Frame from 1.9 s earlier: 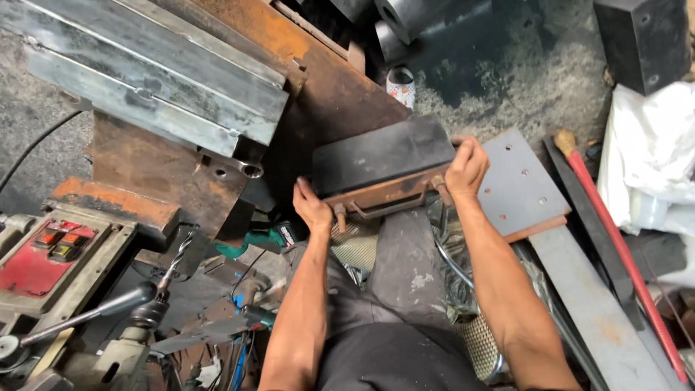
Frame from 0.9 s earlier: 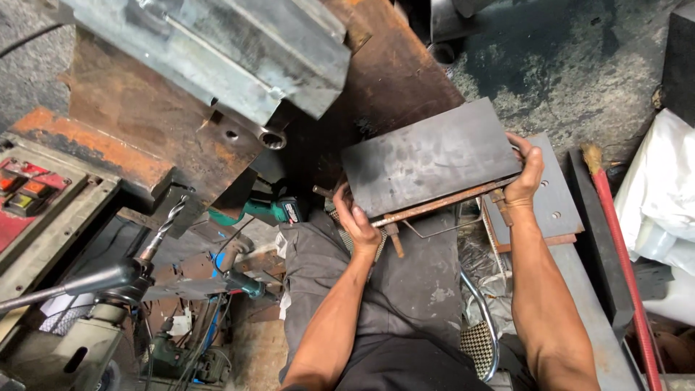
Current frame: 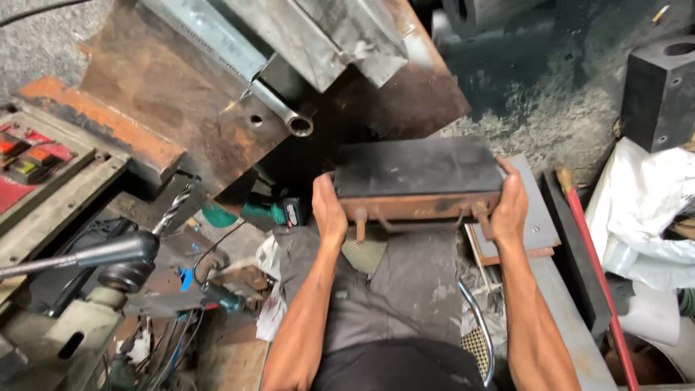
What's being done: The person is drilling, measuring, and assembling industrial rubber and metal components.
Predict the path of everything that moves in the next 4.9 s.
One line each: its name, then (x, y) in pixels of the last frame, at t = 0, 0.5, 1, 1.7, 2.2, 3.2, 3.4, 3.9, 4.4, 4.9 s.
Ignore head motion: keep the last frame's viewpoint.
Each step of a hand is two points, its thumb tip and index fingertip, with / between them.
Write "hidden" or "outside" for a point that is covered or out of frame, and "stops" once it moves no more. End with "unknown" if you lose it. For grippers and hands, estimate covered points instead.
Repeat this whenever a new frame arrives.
black D-shaped rubber block: (417, 172) (378, 119) (371, 116) (379, 120) (394, 155) (433, 158) (421, 139) (447, 150) (446, 146) (449, 152)
rusty steel jig plate with handle and pins: (419, 206) (380, 159) (384, 147) (387, 142) (385, 148) (371, 156) (373, 156) (365, 145) (388, 164) (403, 153)
left hand: (320, 177)/(331, 171) (273, 161)/(298, 153) (324, 175)/(307, 170) (318, 176)/(308, 170) (324, 214)/(308, 197) (390, 148)/(375, 154) (390, 161)/(376, 161) (399, 135)/(375, 138) (420, 167)/(393, 184) (415, 152)/(402, 174)
right hand: (512, 173)/(498, 157) (477, 88)/(470, 74) (471, 76)/(456, 71) (484, 100)/(463, 98) (367, 167)/(433, 142) (390, 145)/(422, 111) (387, 135)/(417, 116) (434, 124)/(474, 104) (476, 109)/(462, 111) (396, 146)/(419, 128)

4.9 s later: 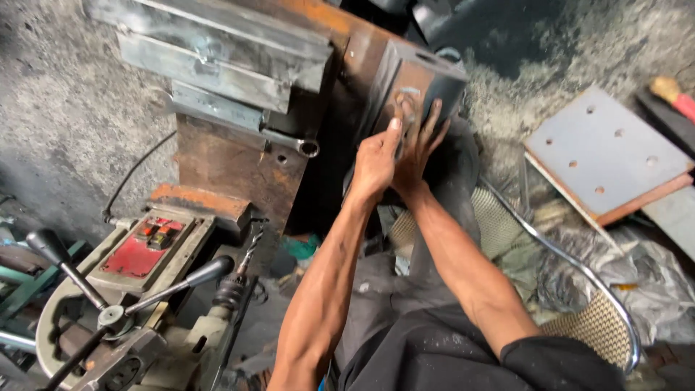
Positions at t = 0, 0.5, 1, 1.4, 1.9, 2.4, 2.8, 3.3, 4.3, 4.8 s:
black D-shaped rubber block: (413, 109) (407, 111) (404, 102) (405, 92) (399, 93) (390, 93) (374, 184) stops
rusty steel jig plate with handle and pins: (391, 130) (376, 138) (364, 146) (360, 132) (349, 151) (350, 237) (480, 261) (650, 166) (584, 139) hidden
left hand: (396, 124)/(402, 149) (380, 142)/(378, 163) (361, 156)/(364, 174) (354, 153)/(359, 176) (344, 168)/(356, 179) (344, 281)/(347, 295) (515, 342)/(501, 304) (400, 269)/(393, 252) (389, 296)/(387, 292) (391, 295)/(388, 296)
right hand: (391, 129)/(403, 104) (370, 121)/(377, 96) (350, 143)/(367, 111) (371, 108)/(350, 122) (347, 125)/(319, 134) (335, 147)/(314, 134) (535, 312)/(502, 268) (684, 169)/(672, 174) (603, 134)/(607, 132) (541, 123)/(542, 112)

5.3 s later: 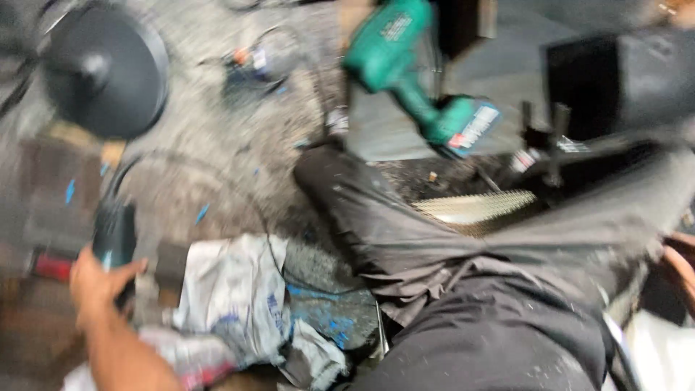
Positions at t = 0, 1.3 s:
teal corded Makita die grinder: (113, 248) outside
left hand: (146, 268)/(98, 251) outside
right hand: (668, 247)/(665, 236) outside/(661, 294)

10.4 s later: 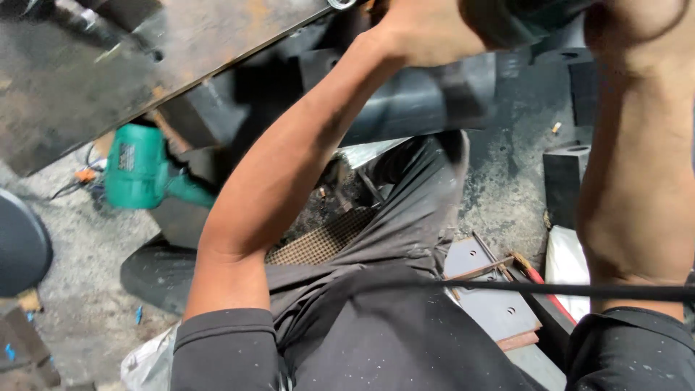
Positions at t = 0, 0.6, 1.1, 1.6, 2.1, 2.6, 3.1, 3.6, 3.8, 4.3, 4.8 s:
teal corded Makita die grinder: (527, 20) (384, 19) (376, 24) (388, 33) outside outside outside outside outside outside outside
right hand: (531, 29)/(548, 19) (468, 55)/(484, 46) unknown

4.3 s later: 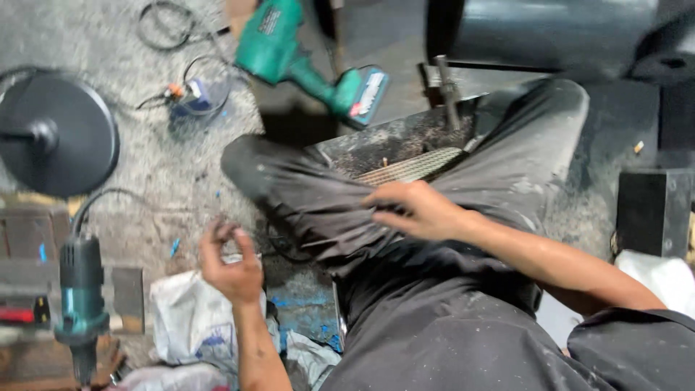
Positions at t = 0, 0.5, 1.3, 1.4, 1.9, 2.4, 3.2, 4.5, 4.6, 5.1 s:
black D-shaped rubber block: (548, 33) (548, 33) (548, 33) (548, 33) (548, 33) (548, 33) (464, 40) (642, 77) (659, 73) (611, 50)
left hand: (236, 231)/(217, 221) (423, 123)/(424, 97) (514, 46)/outside (509, 47)/outside (534, 40)/outside (543, 30)/outside (459, 23)/outside (624, 17)/(592, 42) (640, 17)/(606, 40) outside/(563, 7)
right hand: (376, 221)/(365, 203) (529, 156)/(535, 144) (661, 162)/(653, 153) (676, 176)/(668, 168) outside/(689, 211) outside outside outside outside outside

